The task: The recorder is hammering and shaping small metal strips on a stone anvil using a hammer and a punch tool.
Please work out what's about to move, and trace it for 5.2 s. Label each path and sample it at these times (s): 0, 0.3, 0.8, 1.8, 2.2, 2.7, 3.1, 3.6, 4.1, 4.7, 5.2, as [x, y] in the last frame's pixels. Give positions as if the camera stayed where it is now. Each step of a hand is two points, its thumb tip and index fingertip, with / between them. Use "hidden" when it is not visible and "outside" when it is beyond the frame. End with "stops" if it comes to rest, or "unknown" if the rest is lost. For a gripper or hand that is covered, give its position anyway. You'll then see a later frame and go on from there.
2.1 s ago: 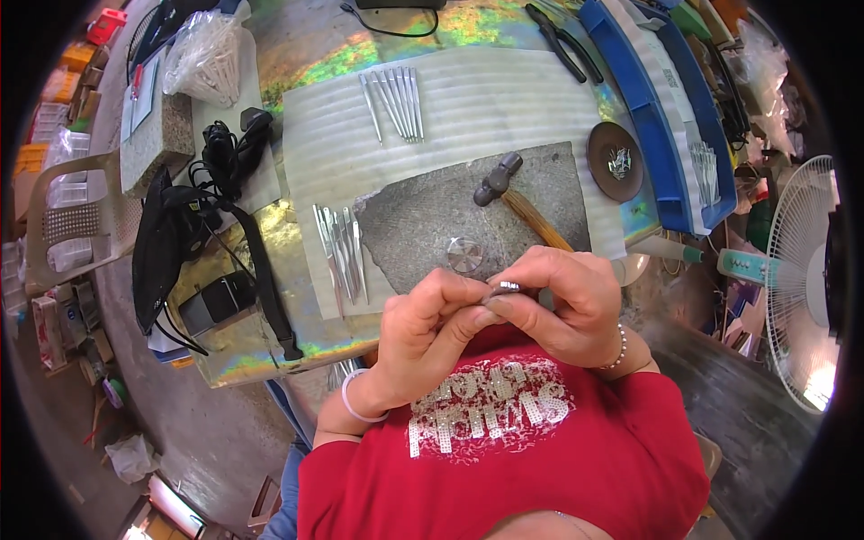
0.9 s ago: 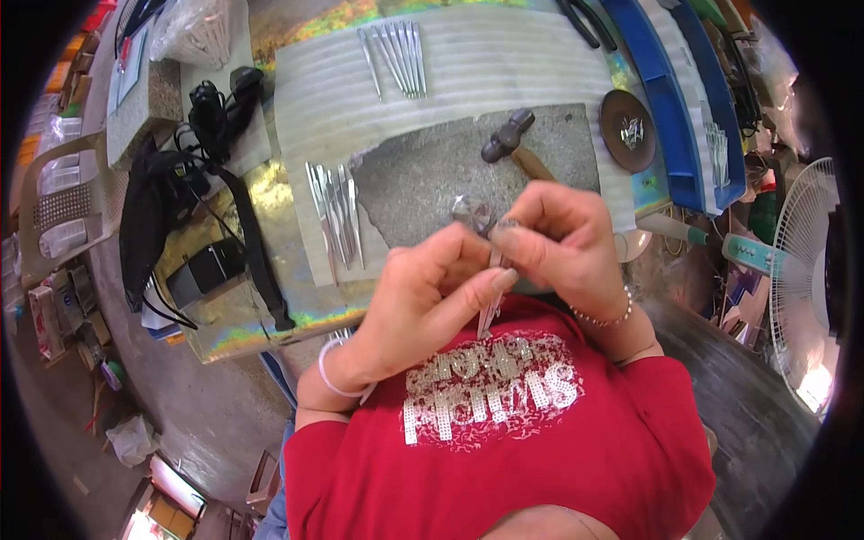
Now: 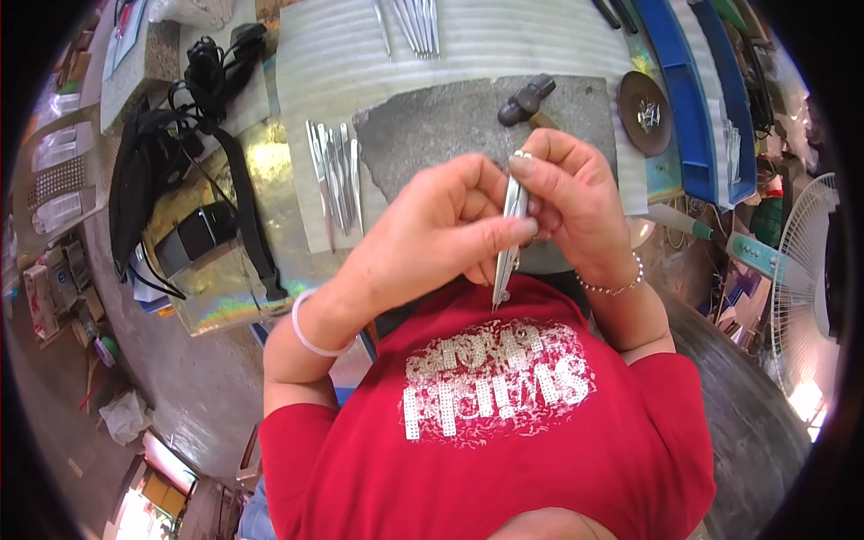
ball-peen hammer with wooden handle: [536, 116] [536, 116] [536, 116] [559, 137] [575, 142] [566, 152] [525, 234] [627, 264] [736, 459] [566, 121] [560, 126]
slim silver metal rod with fitted tip: [514, 236] [596, 86] [570, 6] [570, 6] [570, 6] [570, 6] [570, 6] [570, 6] [570, 6] [570, 6] hidden
slim silver metal rod: [506, 236] [404, 205] [388, 200] [421, 179] [418, 178] [436, 202] [465, 208] [498, 215] [502, 219] [383, 146] [393, 171]
left hand: [526, 222]/[508, 211] [438, 224]/[413, 189] [434, 219]/[430, 206] [455, 184]/[456, 178] [456, 186]/[456, 180] [463, 195]/[472, 187] [480, 231]/[493, 202] [477, 213]/[487, 195] [479, 205]/[497, 194] [415, 163]/[435, 158] [420, 182]/[437, 177]
right hand: [521, 158]/[528, 178] [601, 14]/[599, 36] [560, 34]/[564, 26] [571, 188]/[572, 149] [573, 192]/[578, 155] [560, 200]/[567, 159] [519, 262]/[513, 215] [621, 304]/[625, 255] [663, 346]/[671, 287] [587, 172]/[589, 121] [545, 4]/outside

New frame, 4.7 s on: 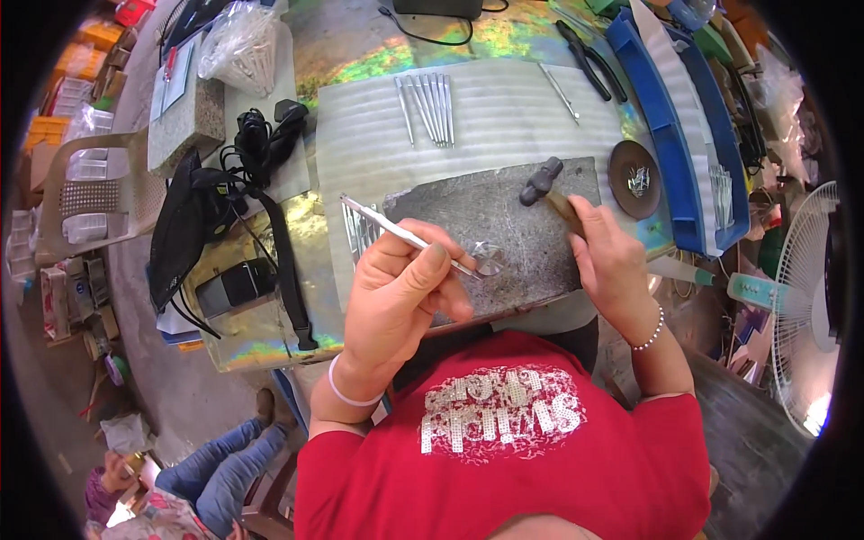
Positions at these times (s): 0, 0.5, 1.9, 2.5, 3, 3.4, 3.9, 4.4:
slim silver metal rod with fitted tip: [559, 90] hidden [539, 299] [537, 294] [527, 285] [506, 318] [519, 325] [533, 338]
slim silver metal rod: [408, 236] [414, 253] [513, 289] [522, 293] [512, 298] [503, 318] [515, 327] [527, 340]
left hand: [431, 250]/[446, 245] [435, 262]/[448, 258] [501, 312]/[503, 295] [505, 319]/[508, 306] [510, 319]/[507, 314] [513, 306]/[503, 297] [536, 318]/[516, 307] [550, 330]/[527, 325]
right hand: [577, 242]/[576, 198] [544, 80]/[548, 71] [521, 310]/[527, 293] [519, 308]/[526, 293] [518, 296]/[528, 297] [518, 256]/[526, 269] [534, 262]/[541, 274] [558, 277]/[561, 289]

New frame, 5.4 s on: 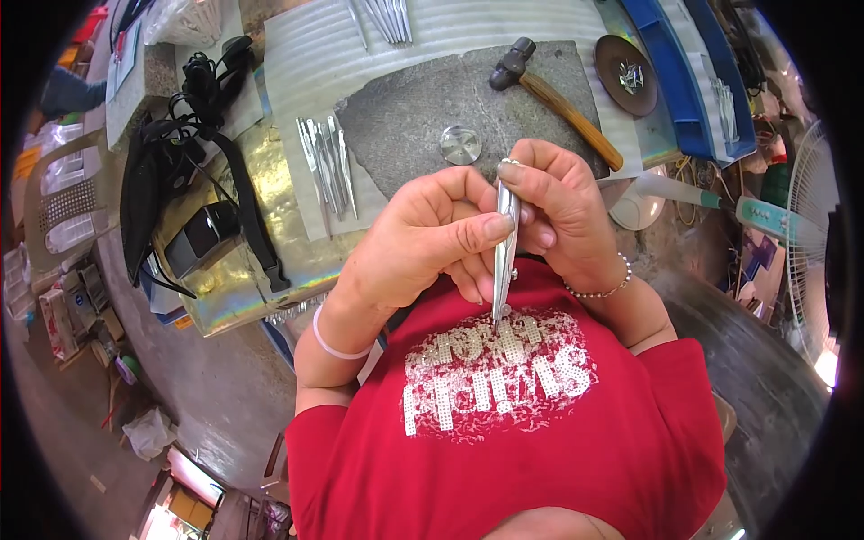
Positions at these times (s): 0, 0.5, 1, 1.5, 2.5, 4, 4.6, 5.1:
ball-peen hammer with wooden handle: [535, 86] [535, 86] [535, 86] [534, 86] [543, 138] [584, 196] [531, 92] [531, 92]
slim silver metal rod with fitted tip: [510, 243] [538, 124] [531, 29] outside stops
slim silver metal rod: [501, 243] [446, 214] [397, 204] [367, 162] [417, 176] [465, 180] [403, 159] [479, 229]
left hand: [503, 214]/[495, 218] [457, 218]/[434, 189] [421, 204]/[409, 195] [410, 170]/[407, 156] [448, 167]/[451, 153] [453, 170]/[466, 157] [425, 158]/[428, 154] [458, 233]/[464, 220]
right hand: [510, 165]/[522, 187] [537, 54]/[535, 76] outside [564, 141]/[559, 91] [541, 183]/[540, 142] [649, 242]/[631, 161] [526, 174]/[520, 116] [507, 183]/[506, 177]

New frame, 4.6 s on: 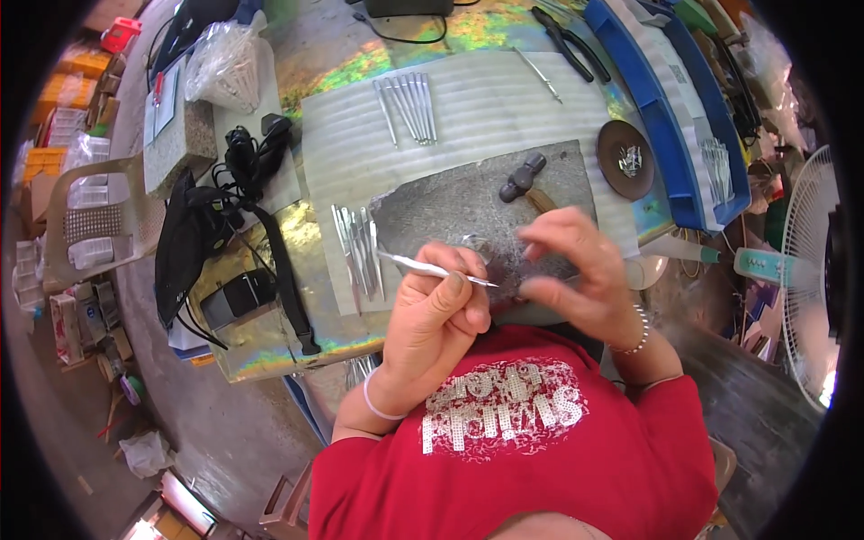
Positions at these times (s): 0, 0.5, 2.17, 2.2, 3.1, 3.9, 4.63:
slim silver metal rod: [435, 270] [491, 324] [483, 328] [483, 329] [473, 335] [468, 305] [474, 321]
left hand: [452, 271]/[454, 266] [474, 324]/[479, 313] [491, 331]/[485, 324] [489, 332]/[486, 324] [471, 335]/[491, 331] [470, 316]/[476, 316] [452, 285]/[474, 292]
right hand: [532, 278]/[529, 232] [515, 290]/[515, 284] [482, 298]/[466, 295] [481, 298]/[466, 295] [475, 308]/[463, 287] [503, 356]/[477, 349] [488, 323]/[480, 314]

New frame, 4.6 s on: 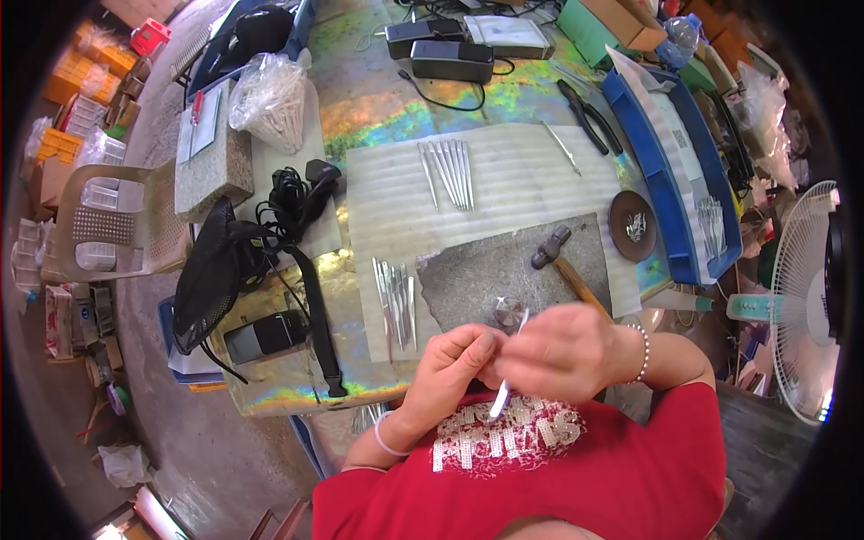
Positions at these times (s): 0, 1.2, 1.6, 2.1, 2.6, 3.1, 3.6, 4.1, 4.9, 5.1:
ball-peen hammer with wooden handle: [563, 267] [563, 267] [563, 264] [581, 272] [627, 294] [640, 223] [635, 206] [686, 230] [572, 323] [571, 326]
slim silver metal rod: hidden hidden [378, 296] [366, 321] [460, 351] [420, 326] [417, 326] [429, 324] [492, 330] [493, 332]
tiny metal pin: hidden hidden hidden hidden hidden hidden hidden [657, 246] [529, 352] [527, 349]
left hand: [485, 338]/[503, 344] outside [380, 307]/[373, 286] [356, 309]/[347, 287] [467, 327]/[477, 316] [439, 324]/[442, 315] [441, 324]/[437, 316] [459, 335]/[445, 319] [496, 338]/[505, 332] [495, 336]/[504, 334]
right hand: [520, 368]/[517, 361] [552, 203]/[547, 183] [580, 290]/[577, 255] [580, 293]/[579, 267] [614, 299]/[613, 289] [638, 230]/[639, 227] [633, 221]/[637, 221] [664, 241]/[664, 238] [537, 352]/[535, 345] [529, 351]/[532, 342]

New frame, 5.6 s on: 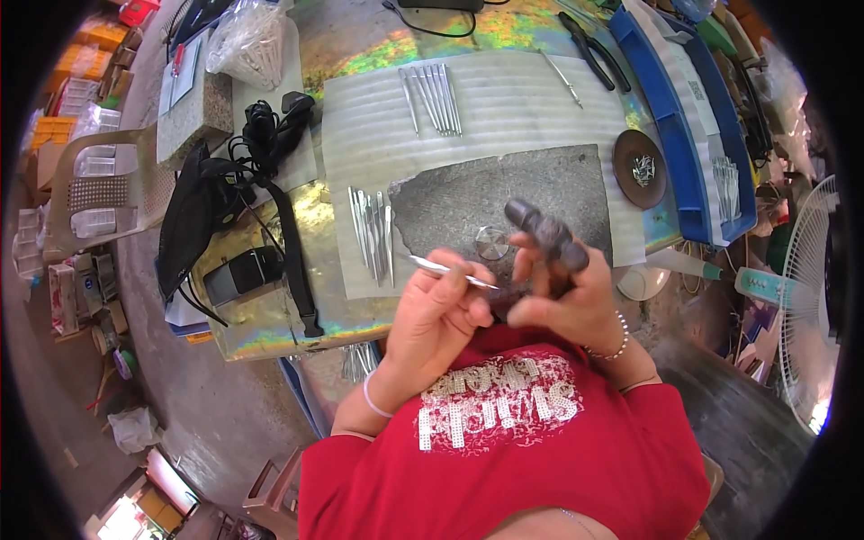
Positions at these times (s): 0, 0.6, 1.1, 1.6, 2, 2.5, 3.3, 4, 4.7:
ball-peen hammer with wooden handle: [555, 259] [548, 212] [552, 230] [552, 231] [561, 242] [503, 317] [578, 309] [576, 315] [579, 200]
slim silver metal rod: [445, 271] [420, 244] [433, 253] [435, 252] [479, 291] [503, 273] [494, 262] [495, 261] [420, 217]
tiny metal pin: [493, 286] [477, 255] [482, 253] [485, 252] hidden hidden hidden hidden [484, 256]
left hand: [445, 269]/[456, 270] [458, 252]/[458, 245] [471, 253]/[474, 247] [472, 249]/[475, 246] [474, 272]/[490, 252] [516, 288]/[506, 259] [491, 262]/[495, 256] [481, 265]/[493, 254] [440, 221]/[458, 231]
right hand: [509, 303]/[518, 247] [536, 245]/[537, 209] [539, 253]/[537, 227] [536, 255]/[538, 229] [542, 276]/[535, 232] [507, 304]/[515, 289] [603, 336]/[601, 282] [612, 339]/[596, 293] [597, 240]/[596, 192]

